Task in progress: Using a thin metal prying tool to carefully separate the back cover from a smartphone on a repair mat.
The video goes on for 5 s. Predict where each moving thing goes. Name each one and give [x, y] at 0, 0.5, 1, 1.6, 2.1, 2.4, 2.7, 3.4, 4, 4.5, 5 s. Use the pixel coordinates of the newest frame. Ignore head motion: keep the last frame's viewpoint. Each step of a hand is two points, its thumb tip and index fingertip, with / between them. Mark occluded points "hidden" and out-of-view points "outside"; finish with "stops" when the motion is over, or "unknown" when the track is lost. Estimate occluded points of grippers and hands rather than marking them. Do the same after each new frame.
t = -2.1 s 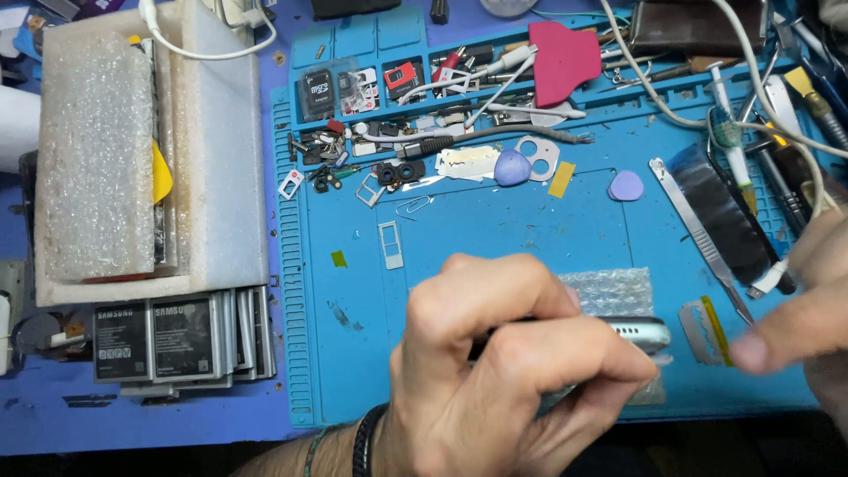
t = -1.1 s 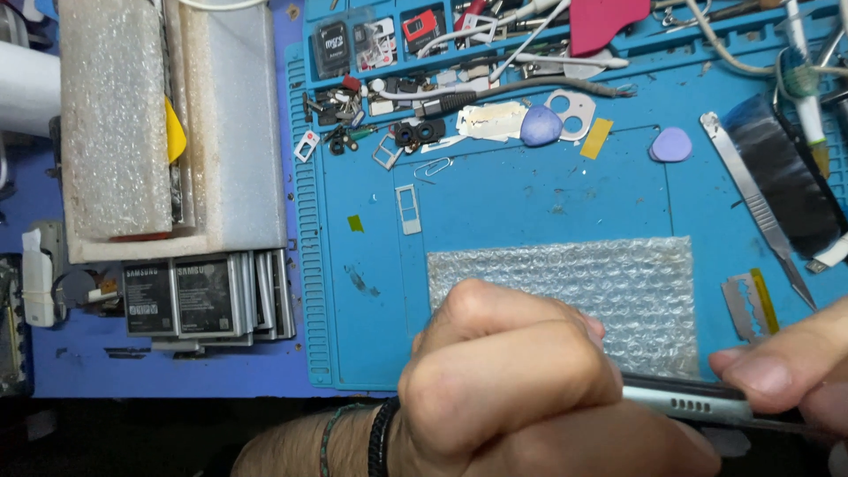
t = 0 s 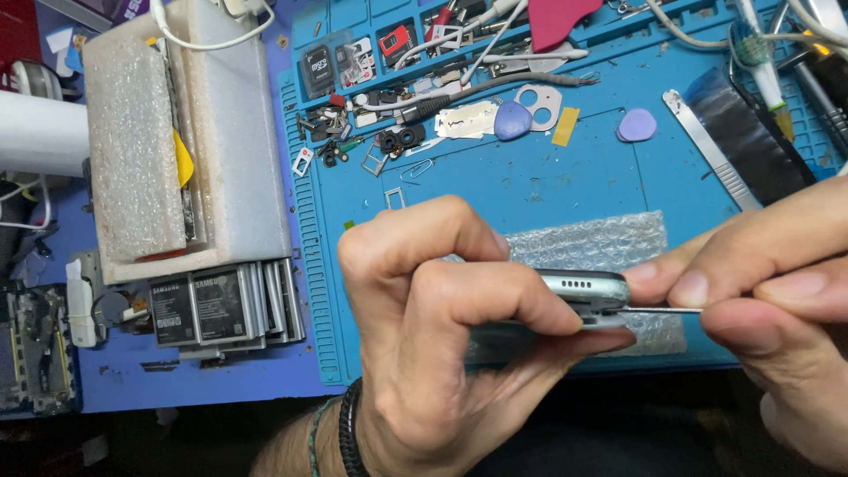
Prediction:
mint green smartphone: [541, 302] [541, 303] [451, 298] [396, 296] [504, 277] [524, 255] [534, 248] [516, 257] [479, 236] [496, 244] [484, 257]
thin metal prying tool with knurled handle: [709, 311] [725, 326] [650, 357] [616, 390] [758, 257] [755, 222] [780, 207] [794, 254] [726, 148] [747, 155] [732, 179]
left hand: [627, 324]/[551, 292] [644, 309]/[544, 311] [539, 362]/[425, 291] [459, 392]/[363, 286] [567, 298]/[499, 260] [595, 269]/[515, 233] [594, 271]/[520, 233] [541, 250]/[500, 267] [530, 230]/[469, 189] [577, 270]/[477, 190] [569, 272]/[462, 192]
right hand: [736, 294]/[711, 306] [736, 323]/[786, 311] [686, 382]/[692, 357] [637, 363]/[596, 336] [791, 262]/[734, 240] [800, 210]/[807, 163] [739, 213]/[775, 173] [771, 238]/[795, 217] [622, 175]/[663, 162] [652, 162]/[707, 140] [644, 191]/[690, 163]

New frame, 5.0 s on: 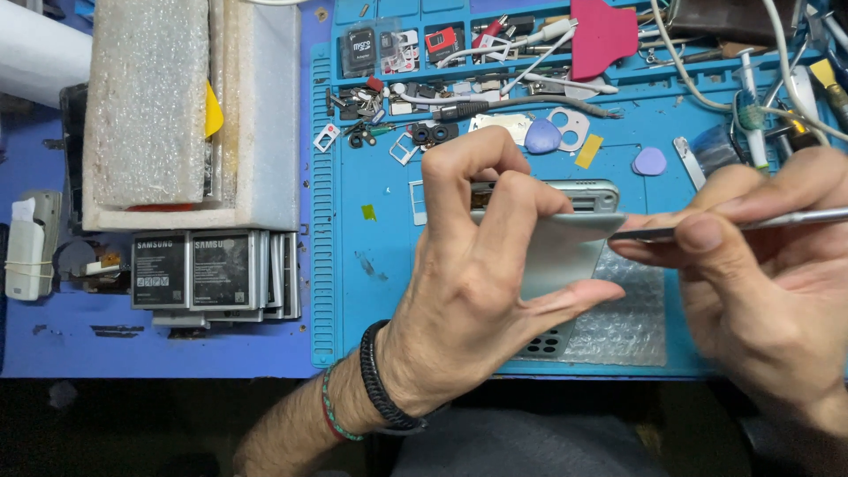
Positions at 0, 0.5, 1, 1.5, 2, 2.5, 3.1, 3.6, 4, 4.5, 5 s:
mint green smartphone: [554, 258] [543, 260] [533, 258] [535, 262] [530, 273] [532, 284] [551, 296] [572, 286] [574, 271] [576, 264] [578, 272]
thin metal prying tool with knurled handle: [762, 224] [758, 246] [747, 267] [724, 284] [699, 314] [725, 290] [739, 293] [759, 287] [788, 276] [758, 268] [757, 279]
left hand: [628, 282]/[548, 196] [629, 304]/[535, 199] [628, 291]/[520, 204] [625, 283]/[520, 208] [633, 279]/[527, 248] [626, 298]/[528, 268] [644, 320]/[546, 275] [651, 311]/[571, 256] [657, 277]/[646, 230] [653, 296]/[638, 213] [652, 332]/[647, 228]
right hand: [685, 223]/[726, 206] [698, 241]/[732, 222] [683, 235]/[739, 226] [687, 279]/[741, 258] [675, 278]/[661, 279] [703, 277]/[715, 273] [720, 291]/[751, 262] [713, 281]/[751, 255] [709, 276]/[751, 264] [683, 271]/[727, 262] [675, 286]/[721, 274]

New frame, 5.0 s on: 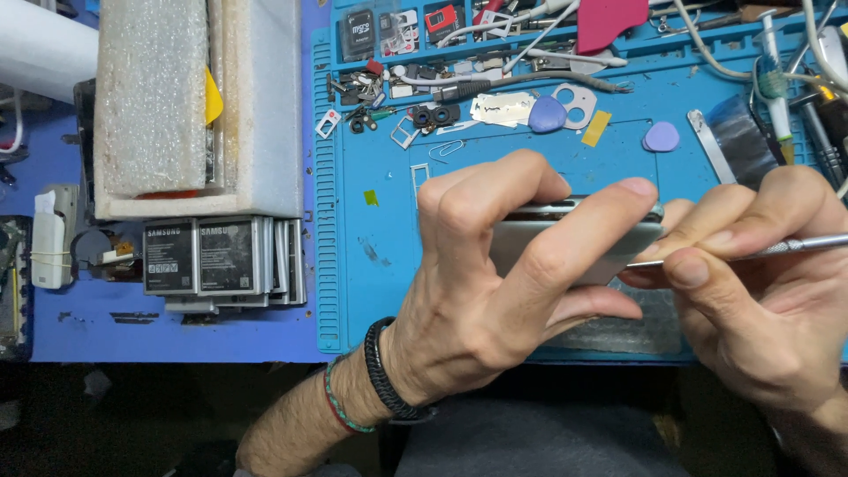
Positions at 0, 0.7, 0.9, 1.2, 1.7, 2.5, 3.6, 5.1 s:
mint green smartphone: [570, 245] [585, 267] [581, 273] [549, 279] [537, 271] [538, 262] [571, 261] [601, 255]
thin metal prying tool with knurled handle: [768, 250] [753, 143] [706, 154] [674, 154] [662, 151] [685, 188] [746, 214] [797, 202]
left hand: [649, 306]/[642, 195] [561, 246]/[513, 170] [533, 254]/[523, 186] [503, 267]/[525, 244] [499, 241]/[512, 229] [491, 231]/[525, 236] [516, 235]/[534, 243] [582, 247]/[600, 242]
right hand: [680, 261]/[730, 247] [623, 202]/[637, 177] [569, 215]/[601, 195] [558, 225]/[584, 206] [560, 207]/[589, 194] [606, 200]/[619, 211] [660, 219]/[684, 213] [700, 220]/[763, 207]

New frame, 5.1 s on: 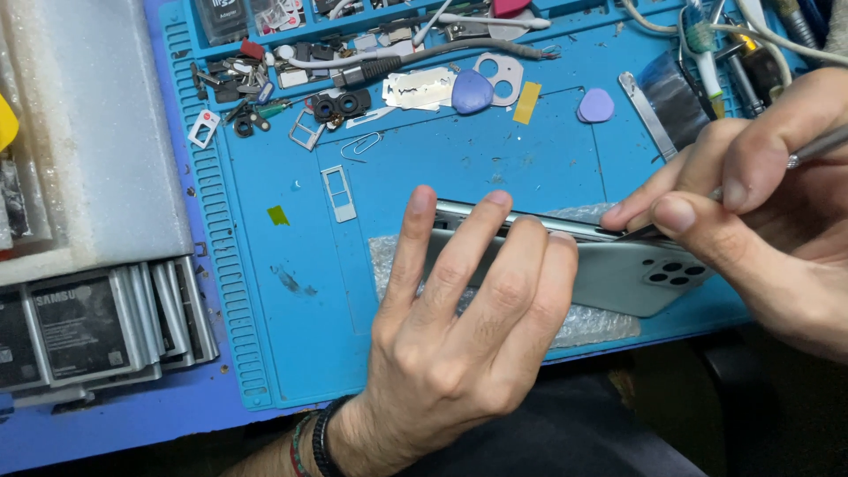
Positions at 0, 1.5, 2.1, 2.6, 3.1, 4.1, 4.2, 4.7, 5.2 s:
thin metal prying tool with knurled handle: [768, 170] [798, 195] [801, 212] [798, 234] [826, 229] [799, 245] [793, 245] [797, 245] [821, 255]
left hand: [546, 256]/[565, 244] [612, 272]/[618, 240] [611, 275]/[623, 268] [598, 274]/[623, 262] [601, 266]/[621, 261] [605, 283]/[624, 267] [608, 280]/[626, 266] [607, 280]/[623, 266] [630, 256]/[635, 243]
right hand: [664, 199]/[732, 179] [683, 219]/[758, 197] [688, 227]/[762, 217] [715, 220]/[769, 234] [749, 218]/[701, 231] [791, 277]/[718, 242] [777, 282]/[698, 252] [705, 234]/[679, 255] [796, 233]/[793, 224]

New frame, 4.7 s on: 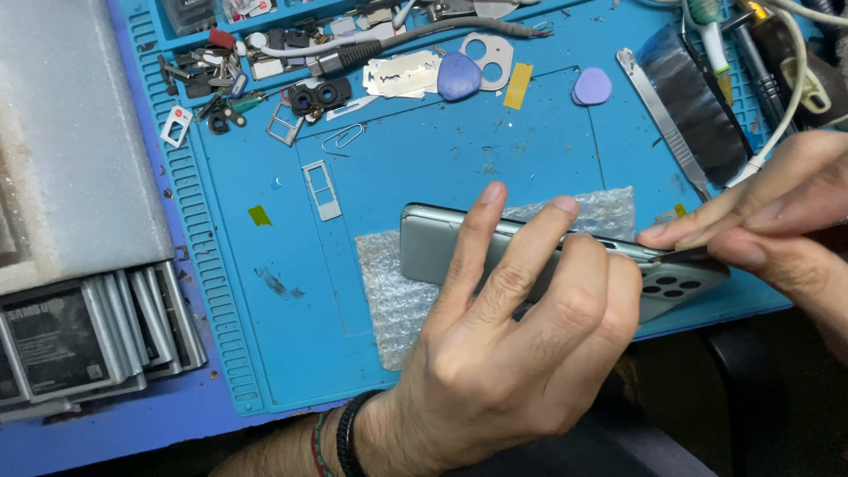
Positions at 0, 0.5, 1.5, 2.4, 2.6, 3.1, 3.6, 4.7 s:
mint green smartphone: [556, 265] [561, 254] [532, 263] [523, 277] [521, 275] [520, 284] [518, 284] [552, 279]
thin metal prying tool with knurled handle: [808, 232] [832, 239] [819, 227] [816, 223] [809, 257] [684, 400] [659, 392] [724, 334]
left hand: [602, 281]/[620, 263] [628, 251]/[633, 238] [561, 327]/[586, 196] [572, 336]/[571, 210] [579, 330]/[572, 219] [505, 330]/[518, 250] [550, 326]/[561, 252] [519, 275]/[517, 317]
right hand: [709, 222]/[681, 244] [806, 216]/[803, 207] [757, 208]/[716, 218] [747, 224]/[765, 174] [725, 262]/[720, 251] [673, 398]/[628, 341] [653, 402]/[621, 366] [704, 355]/[725, 331]

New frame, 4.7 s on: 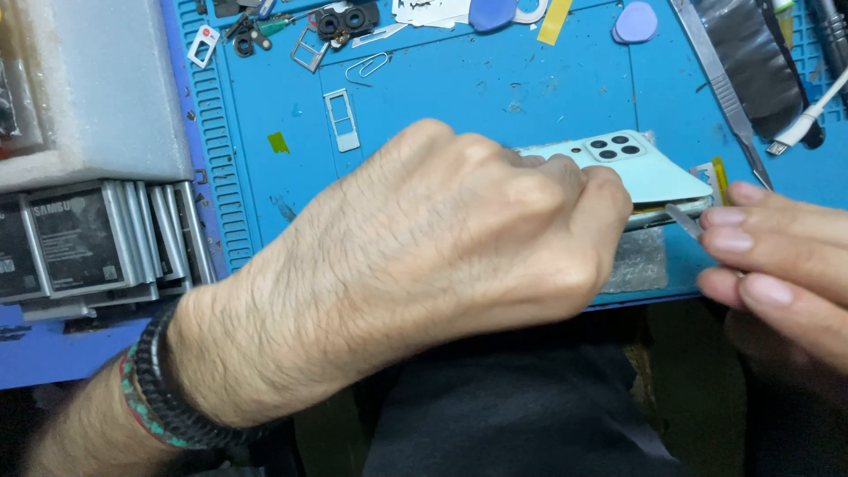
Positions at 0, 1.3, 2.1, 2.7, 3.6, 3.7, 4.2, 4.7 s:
mint green smartphone: [570, 192] [486, 222] [482, 211] [481, 198] [492, 212] [483, 222] stops
thin metal prying tool with knurled handle: [755, 285] [734, 322] [778, 269] [748, 258] [673, 312] [668, 314] [651, 320] [645, 324]
left hand: [534, 190]/[528, 231] [530, 231]/[547, 218] [537, 226]/[547, 231] [528, 204]/[537, 222] [573, 257]/[583, 190] [567, 271]/[582, 202] [558, 279]/[577, 216] [559, 276]/[585, 213]
right hand: [729, 313]/[758, 274] [691, 307]/[637, 231] [706, 271]/[694, 227] [717, 272]/[727, 233] [647, 320]/[630, 255] [635, 310]/[619, 262] [648, 354]/[631, 307] [617, 318]/[613, 301]

